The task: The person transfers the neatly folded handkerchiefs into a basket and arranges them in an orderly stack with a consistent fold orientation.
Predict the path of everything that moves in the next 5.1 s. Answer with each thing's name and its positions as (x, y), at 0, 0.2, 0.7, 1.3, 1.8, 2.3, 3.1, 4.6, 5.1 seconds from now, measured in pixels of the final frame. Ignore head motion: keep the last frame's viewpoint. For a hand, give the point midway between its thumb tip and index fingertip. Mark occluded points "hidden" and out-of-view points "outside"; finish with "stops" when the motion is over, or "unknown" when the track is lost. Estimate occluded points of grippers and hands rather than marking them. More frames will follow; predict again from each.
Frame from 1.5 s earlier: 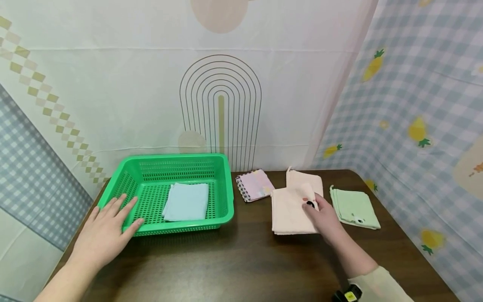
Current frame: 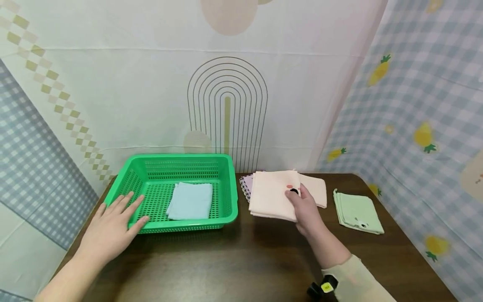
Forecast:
cream handkerchief with black emblem: (274, 195) (268, 194) (253, 191) (235, 190) (221, 189) (212, 187) (201, 186) (191, 185) (187, 185)
right hand: (287, 187) (281, 186) (267, 182) (248, 180) (235, 178) (226, 176) (215, 175) (203, 173) (198, 172)

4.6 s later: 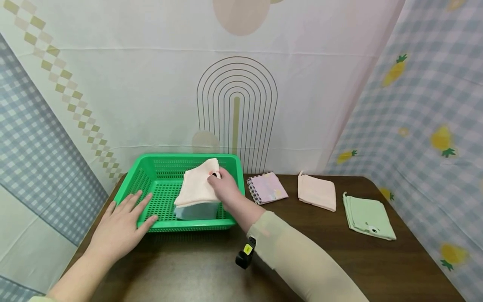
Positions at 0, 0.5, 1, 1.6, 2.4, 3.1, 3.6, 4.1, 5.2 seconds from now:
cream handkerchief with black emblem: (198, 185) (195, 185) (191, 188) (192, 192) (195, 195) (196, 198) stops
right hand: (211, 173) (206, 172) (202, 175) (202, 179) (210, 182) (218, 180) (215, 177) (210, 177) (207, 192)

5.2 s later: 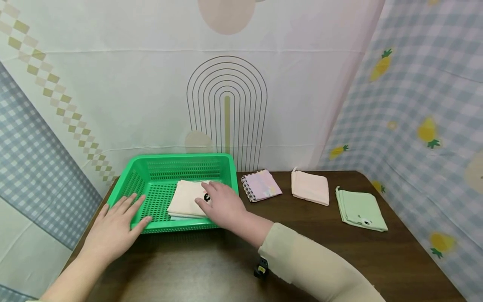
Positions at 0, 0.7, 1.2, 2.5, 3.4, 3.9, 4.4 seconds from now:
right hand: (201, 191) (212, 199) (223, 200) (246, 201) (254, 201) (258, 198) (263, 194)

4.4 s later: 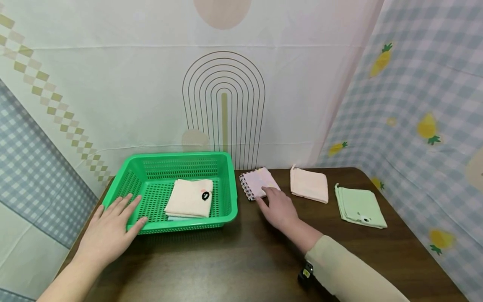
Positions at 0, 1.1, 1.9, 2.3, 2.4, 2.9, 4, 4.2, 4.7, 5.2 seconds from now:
right hand: (261, 193) (271, 184) (271, 180) (270, 179) (270, 179) (270, 179) (271, 182) (271, 181) (267, 177) (266, 177)

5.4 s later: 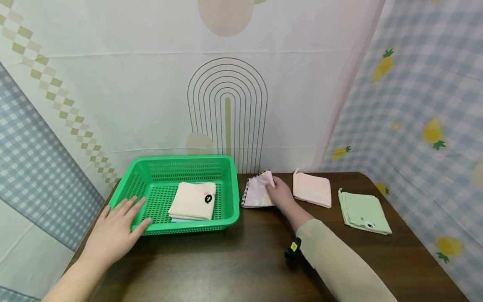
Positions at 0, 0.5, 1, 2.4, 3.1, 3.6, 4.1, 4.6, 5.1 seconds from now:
pink patterned handkerchief with striped edge: (258, 191) (261, 192) (264, 194) (266, 186) (260, 180) (254, 178) (245, 178) (236, 178) (228, 178)
right hand: (270, 179) (271, 180) (274, 181) (280, 174) (275, 167) (268, 165) (259, 165) (251, 165) (243, 165)

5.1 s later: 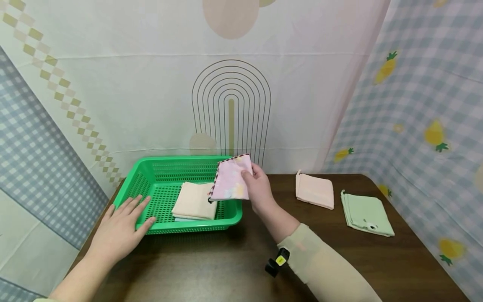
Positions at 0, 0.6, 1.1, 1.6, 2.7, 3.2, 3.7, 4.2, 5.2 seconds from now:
pink patterned handkerchief with striped edge: (231, 179) (225, 180) (218, 181) (208, 180) (198, 181) (195, 183) (192, 186) (192, 188) (194, 193)
right hand: (246, 165) (239, 167) (232, 166) (222, 165) (211, 165) (208, 167) (204, 169) (205, 171) (212, 181)

